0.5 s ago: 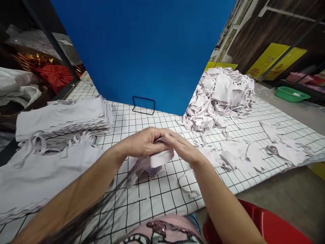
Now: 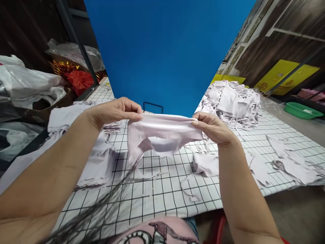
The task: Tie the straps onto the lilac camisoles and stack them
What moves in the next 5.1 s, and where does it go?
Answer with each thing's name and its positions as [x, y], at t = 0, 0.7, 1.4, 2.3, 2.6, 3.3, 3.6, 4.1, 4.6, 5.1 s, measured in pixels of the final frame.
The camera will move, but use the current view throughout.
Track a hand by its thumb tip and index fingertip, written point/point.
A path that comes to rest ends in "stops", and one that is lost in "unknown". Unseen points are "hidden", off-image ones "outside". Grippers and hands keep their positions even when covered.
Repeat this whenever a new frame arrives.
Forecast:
lilac camisole with straps: [162, 132] [162, 162] [181, 151] [173, 155] [162, 150] [159, 157] [153, 168] [155, 170] [156, 175] [156, 177]
left hand: [142, 121]/[139, 120] [171, 146]/[172, 153] [169, 145]/[165, 147] [143, 137]/[149, 135] [142, 116]/[146, 115] [126, 128]/[131, 127] [137, 150]/[133, 145] [127, 169]/[124, 172] [145, 161]/[147, 157] [138, 154]/[135, 155]
right hand: [192, 122]/[192, 126] [183, 135]/[184, 129] [191, 136]/[185, 132] [214, 161]/[205, 149] [192, 168]/[182, 159] [195, 157]/[192, 151] [181, 169]/[181, 161] [188, 181]/[187, 182] [171, 169]/[170, 163] [177, 172]/[176, 168]

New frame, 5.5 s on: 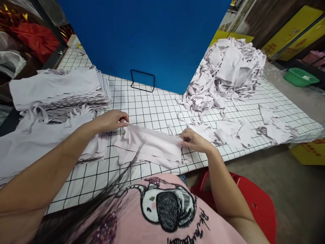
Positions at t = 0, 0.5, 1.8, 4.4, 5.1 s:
lilac camisole with straps: [151, 146] [157, 146] [158, 106] [153, 129] [154, 90]
left hand: [130, 125]/[128, 124] [173, 133]/[169, 129] unknown
right hand: [180, 143]/[184, 142] [167, 123]/[169, 128] [191, 97]/[194, 102] [174, 124]/[179, 123] [190, 94]/[192, 94]

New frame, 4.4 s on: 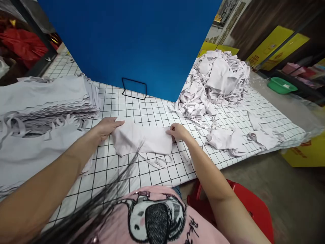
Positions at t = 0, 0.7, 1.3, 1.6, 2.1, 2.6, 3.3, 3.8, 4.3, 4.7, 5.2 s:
lilac camisole with straps: [144, 139] [143, 100] [152, 148] [148, 150] [146, 148] [146, 148] [147, 147] [148, 147] [146, 146] [147, 145] [149, 146]
left hand: [128, 122]/[124, 123] [110, 96]/[105, 93] [135, 150]/[138, 149] [168, 139]/[171, 132] [167, 140]/[170, 131] [166, 140]/[171, 129] [167, 139]/[173, 128] [167, 137]/[171, 130] [171, 138]/[168, 142] [172, 135]/[170, 138] [161, 132]/[162, 135]
right hand: [166, 132]/[171, 132] [179, 103]/[182, 104] [179, 142]/[176, 142] [159, 119]/[161, 119] [166, 99]/[166, 99] [176, 139]/[175, 139] [178, 151]/[177, 155] [174, 145]/[175, 148] [169, 135]/[170, 138] [169, 130]/[171, 133] [162, 130]/[160, 128]

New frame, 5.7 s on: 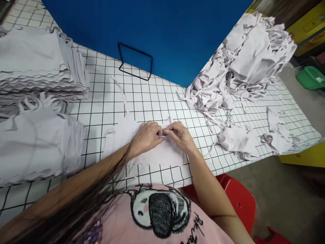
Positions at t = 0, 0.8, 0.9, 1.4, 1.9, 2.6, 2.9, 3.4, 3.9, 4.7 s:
lilac camisole with straps: [146, 146] [145, 146] [145, 147] [145, 146] [148, 145] [150, 147] [147, 147] [138, 148] [138, 150] [140, 147]
left hand: [165, 138]/[160, 138] [164, 137]/[161, 139] [164, 137]/[161, 140] [164, 136]/[161, 140] [165, 140]/[165, 131] [164, 140]/[164, 132] [135, 135]/[138, 126] [133, 139]/[136, 125] stops
right hand: [166, 131]/[166, 134] [164, 135]/[164, 137] [164, 135]/[164, 137] [169, 131]/[166, 140] [176, 106]/[176, 106] [174, 112]/[177, 108] [164, 98]/[167, 102] [124, 100]/[127, 103] [109, 102]/[110, 102] [130, 120]/[135, 121]

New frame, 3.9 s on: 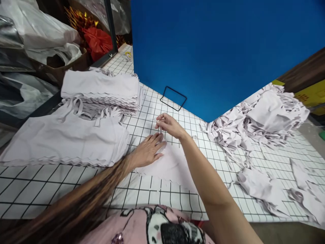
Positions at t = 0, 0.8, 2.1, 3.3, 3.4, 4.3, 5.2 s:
left hand: [163, 155]/[166, 143] [163, 153]/[166, 142] [170, 135]/[167, 137] [168, 132]/[167, 134] [168, 132]/[167, 134] [164, 130]/[162, 131] [173, 147]/[172, 150]
right hand: [157, 122]/[156, 122] [164, 138]/[167, 140] [163, 138]/[166, 139] [166, 137]/[167, 136] unknown

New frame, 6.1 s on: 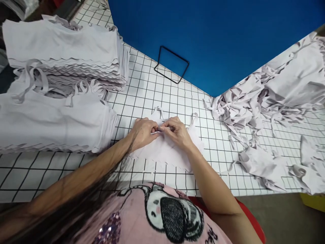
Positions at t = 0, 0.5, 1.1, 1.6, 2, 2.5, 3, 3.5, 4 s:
lilac camisole with straps: [164, 148] [163, 148] [163, 149] [165, 149] [168, 145] [165, 146] [170, 143] stops
lilac camisole with straps: [257, 163] [257, 163] [257, 163] [257, 163] [257, 163] [257, 163] [257, 163] [271, 175] [190, 164]
left hand: [160, 134]/[156, 134] [159, 132]/[154, 135] [159, 133]/[155, 135] [161, 133]/[157, 133] [160, 134]/[166, 126] [163, 137]/[170, 131] [164, 137]/[176, 125] [177, 143]/[191, 132] [197, 156]/[186, 157]
right hand: [161, 128]/[161, 130] [159, 129]/[159, 131] [160, 130]/[160, 133] [166, 126]/[165, 129] [158, 99]/[161, 101] [154, 88]/[162, 99] [175, 113]/[178, 104] [261, 151]/[253, 153] [231, 127]/[226, 130]

